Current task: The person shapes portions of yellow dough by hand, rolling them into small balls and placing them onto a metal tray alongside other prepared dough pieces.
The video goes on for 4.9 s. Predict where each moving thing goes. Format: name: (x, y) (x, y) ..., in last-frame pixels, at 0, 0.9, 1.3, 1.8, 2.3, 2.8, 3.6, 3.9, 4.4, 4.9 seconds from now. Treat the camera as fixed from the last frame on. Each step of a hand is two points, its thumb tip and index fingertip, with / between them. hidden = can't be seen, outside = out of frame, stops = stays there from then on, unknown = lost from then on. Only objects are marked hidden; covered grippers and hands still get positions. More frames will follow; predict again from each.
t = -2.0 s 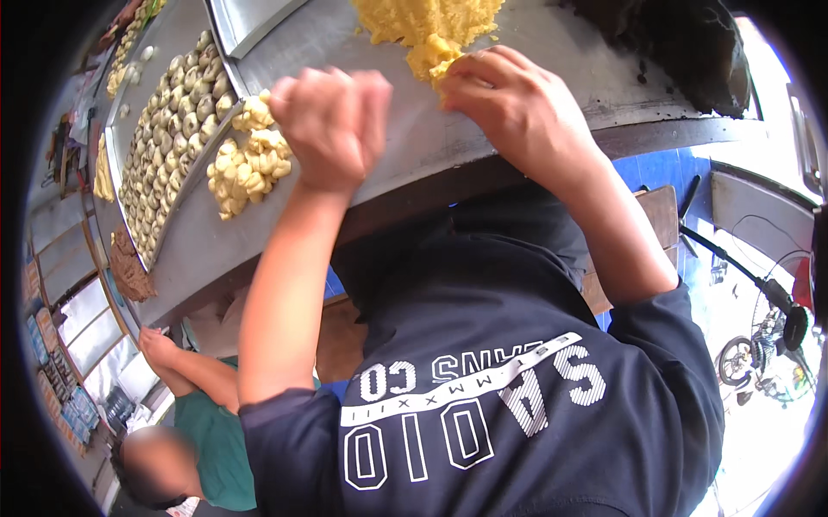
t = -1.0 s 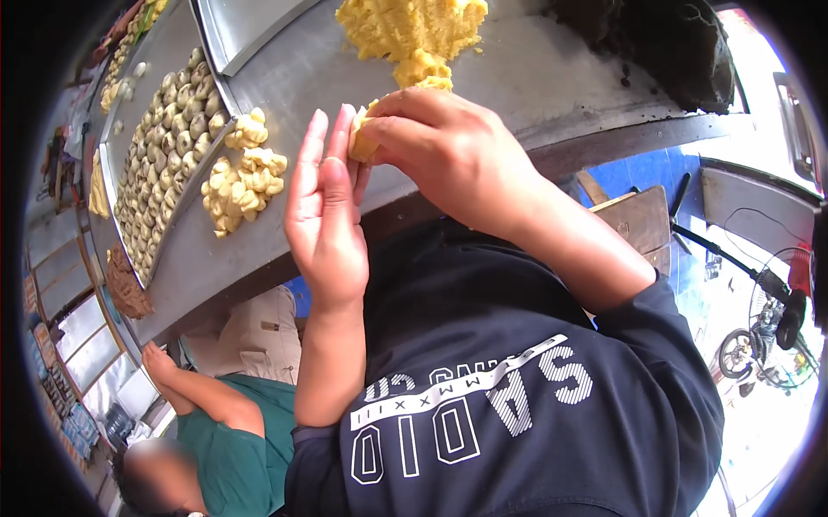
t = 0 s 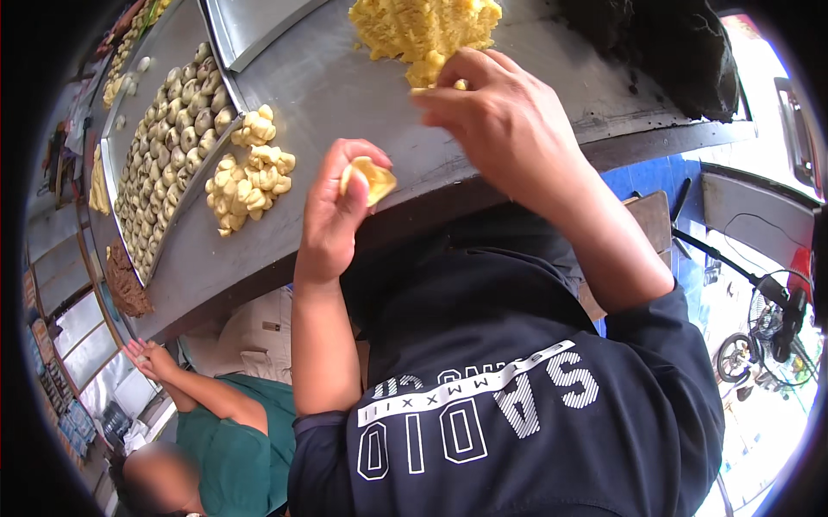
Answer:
pale dough piece: (367, 182) (388, 206) (355, 188) (333, 188) (354, 184) (371, 180) (357, 195) (359, 193) (361, 188) (264, 32)
left hand: (388, 193)/(382, 167) (441, 209)/(402, 187) (428, 196)/(375, 192) (390, 201)/(355, 197) (390, 175)/(384, 159) (371, 187)/(367, 130) (374, 218)/(340, 168) (363, 187)/(344, 186) (369, 136)/(353, 146) (252, 134)/(238, 118)
right hand: (439, 123)/(428, 115) (399, 185)/(401, 149) (435, 111)/(438, 101) (431, 68)/(426, 50) (471, 61)/(454, 50) (474, 68)/(465, 48) (466, 120)/(451, 101) (468, 106)/(459, 95) (454, 123)/(441, 115) (461, 129)/(441, 112)

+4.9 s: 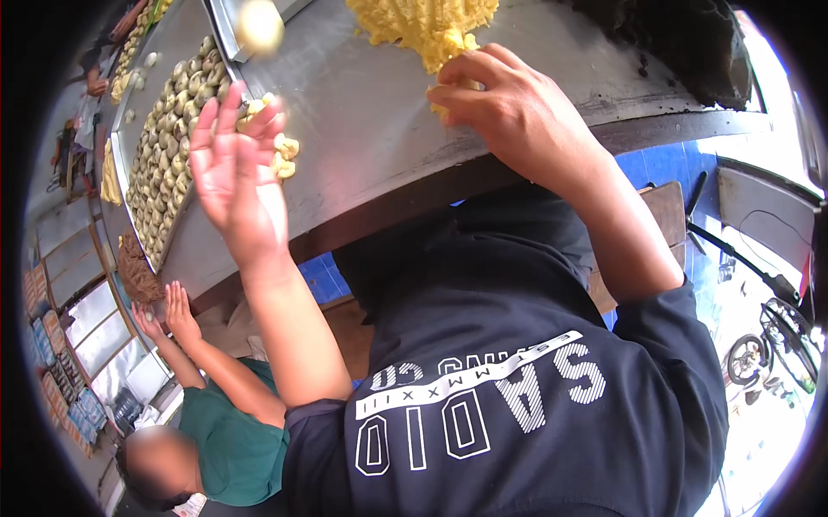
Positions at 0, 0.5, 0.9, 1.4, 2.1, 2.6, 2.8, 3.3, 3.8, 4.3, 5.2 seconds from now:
pale dough piece: hidden (251, 115) (329, 132) (348, 149) (347, 152) (346, 154) (346, 158) (360, 172) (385, 196) (359, 169) (381, 190)
lump of yellow filling: (448, 101) (453, 93) (450, 98) (481, 93) (460, 71) (456, 106) (451, 115) (370, 165) (389, 193) (368, 169) hidden
left hand: (251, 123)/(238, 109) (253, 128)/(243, 133) (335, 140)/(316, 125) (356, 171)/(348, 144) (433, 102)/(415, 107) (328, 147)/(321, 147) (327, 156)/(318, 147) (371, 156)/(358, 125) (440, 213)/(406, 176) (356, 148)/(383, 148) (440, 215)/(391, 184)
right hand: (463, 113)/(441, 96) (465, 121)/(445, 103) (465, 110)/(457, 91) (467, 107)/(469, 91) (464, 93)/(460, 82) (472, 127)/(452, 109) (475, 129)/(454, 106) (397, 177)/(377, 163) (404, 173)/(380, 131) (479, 100)/(467, 92) (401, 175)/(375, 128)

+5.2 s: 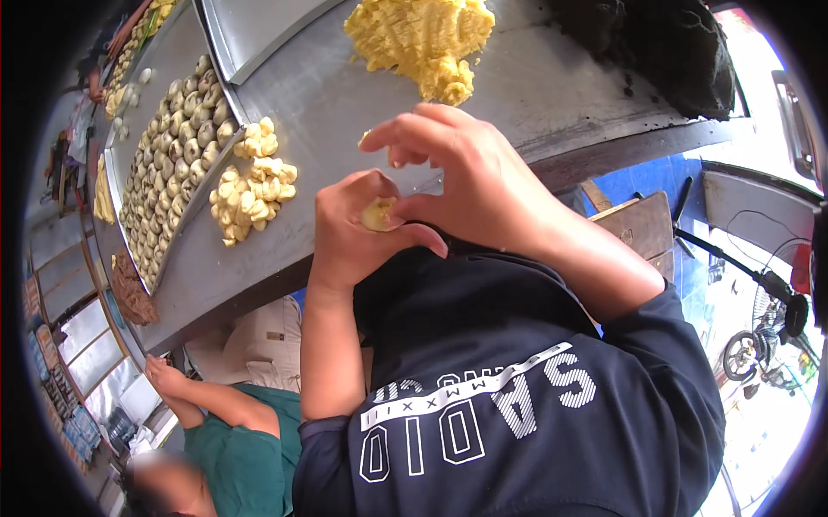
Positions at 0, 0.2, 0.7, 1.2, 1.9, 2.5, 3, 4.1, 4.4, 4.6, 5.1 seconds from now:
pale dough piece: (380, 215) (382, 221) (337, 201) (360, 186) (367, 204) (358, 202) (369, 197) (354, 164) hidden hidden hidden
small cluster of pale dough pieces: (257, 138) (257, 138) (257, 138) (257, 138) (257, 138) (257, 138) (257, 138) (257, 138) (257, 138) (262, 129) (331, 136)
lump of yellow filling: hidden hidden hidden hidden (408, 91) (407, 178) (432, 131) (458, 128) (458, 125) (452, 124) (472, 122)
left hand: (436, 237)/(389, 209) (442, 233)/(392, 208) (400, 208)/(365, 209) (375, 175)/(370, 170) (369, 200)/(359, 150) (358, 218)/(345, 194) (370, 144)/(349, 153) (368, 185)/(335, 125) (250, 146)/(236, 152) (268, 127)/(252, 129) (355, 156)/(330, 141)
right hand: (400, 201)/(375, 155) (392, 202)/(346, 157) (454, 92)/(446, 87) (428, 106)/(429, 102) (418, 91)/(422, 90) (431, 205)/(431, 197) (445, 124)/(436, 111) (465, 142)/(458, 117) (459, 147)/(458, 123) (456, 150)/(448, 122) (485, 154)/(476, 138)

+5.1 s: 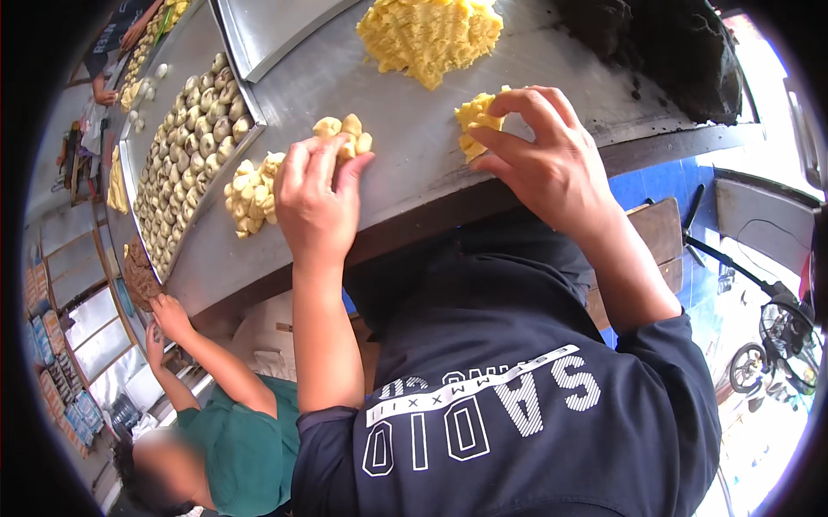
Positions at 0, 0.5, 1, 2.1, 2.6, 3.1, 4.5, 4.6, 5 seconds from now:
pale dough piece: hidden hidden hidden hidden (366, 185) (334, 195) (365, 189) stops
lump of yellow filling: (479, 123) (473, 124) (468, 124) (464, 125) (487, 113) (468, 123) (488, 122) (489, 122) (449, 143)
left hand: (368, 154)/(343, 139) (255, 137)/(238, 125) (350, 164)/(333, 153) (241, 163)/(263, 147) (354, 185)/(356, 164) (350, 200)/(338, 181) (362, 103)/(359, 114) (338, 170)/(328, 170) (352, 191)/(348, 182)
right hand: (493, 155)/(484, 139) (474, 128)/(460, 118) (480, 144)/(471, 127) (469, 138)/(471, 123) (387, 189)/(376, 159) (479, 148)/(471, 122) (469, 118)/(468, 103) (477, 133)/(475, 112) (471, 159)/(454, 138)

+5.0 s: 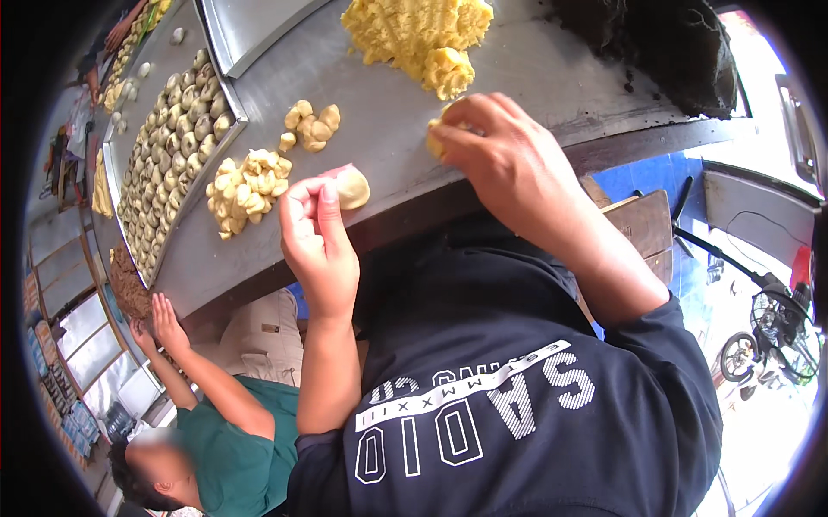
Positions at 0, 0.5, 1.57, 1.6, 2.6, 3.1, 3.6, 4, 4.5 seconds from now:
pale dough piece: (349, 189) (352, 180) (357, 189) (359, 190) (374, 209) (330, 198) (332, 198) (351, 175) (379, 190)
lump of yellow filling: (439, 137) (367, 178) (360, 188) (362, 189) hidden hidden hidden hidden hidden
lump of yellow filling: hidden hidden hidden hidden hidden hidden hidden (433, 81) (442, 110)
left hand: (337, 188)/(332, 179) (387, 182)/(368, 174) (334, 168)/(377, 180) (334, 165)/(375, 179) (416, 211)/(389, 201) (360, 184)/(358, 210) (362, 192)/(347, 210) (364, 186)/(365, 170) (373, 190)/(377, 143)
right hand: (461, 153)/(444, 132) (394, 193)/(376, 172) (455, 133)/(455, 123) (452, 139)/(450, 127) (400, 185)/(388, 141) (449, 122)/(438, 115) (364, 96)/(357, 69) (448, 137)/(446, 124) (443, 118)/(448, 114)

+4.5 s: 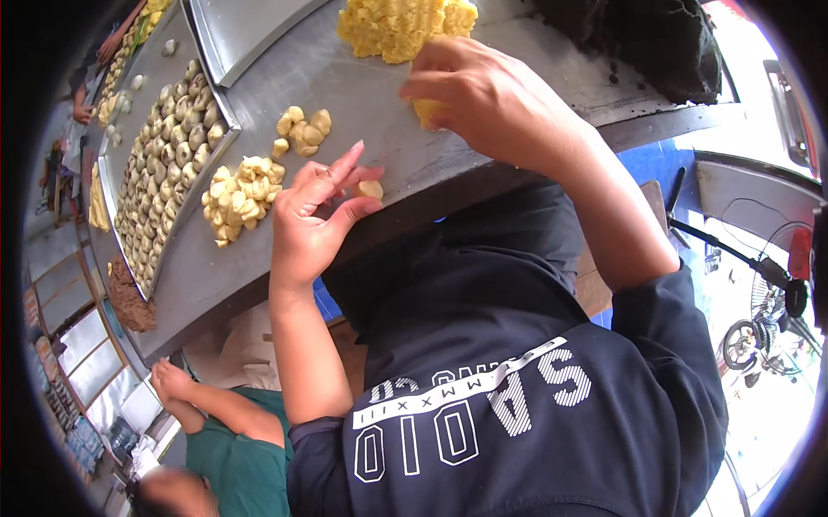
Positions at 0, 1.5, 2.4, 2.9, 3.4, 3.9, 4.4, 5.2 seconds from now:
pale dough piece: (370, 190) (356, 203) hidden hidden hidden hidden hidden hidden
pale dough piece: hidden hidden (343, 181) (344, 180) (350, 185) (357, 193) (346, 184) (356, 191)
lump of yellow filling: (428, 109) (440, 101) (459, 103) (457, 104) (455, 104) (450, 115) (444, 126) (363, 187)
left hand: (365, 191)/(367, 145) (360, 202)/(349, 190) (343, 194)/(332, 171) (350, 188)/(339, 168) (376, 86)/(347, 103) (398, 90)/(377, 106) (332, 180)/(323, 176) (406, 194)/(374, 166)
right hand: (430, 116)/(435, 113) (458, 143)/(446, 128) (474, 109)/(465, 96) (451, 103)/(454, 87) (469, 122)/(463, 108) (444, 100)/(448, 95) (464, 138)/(447, 113) (401, 214)/(383, 199)

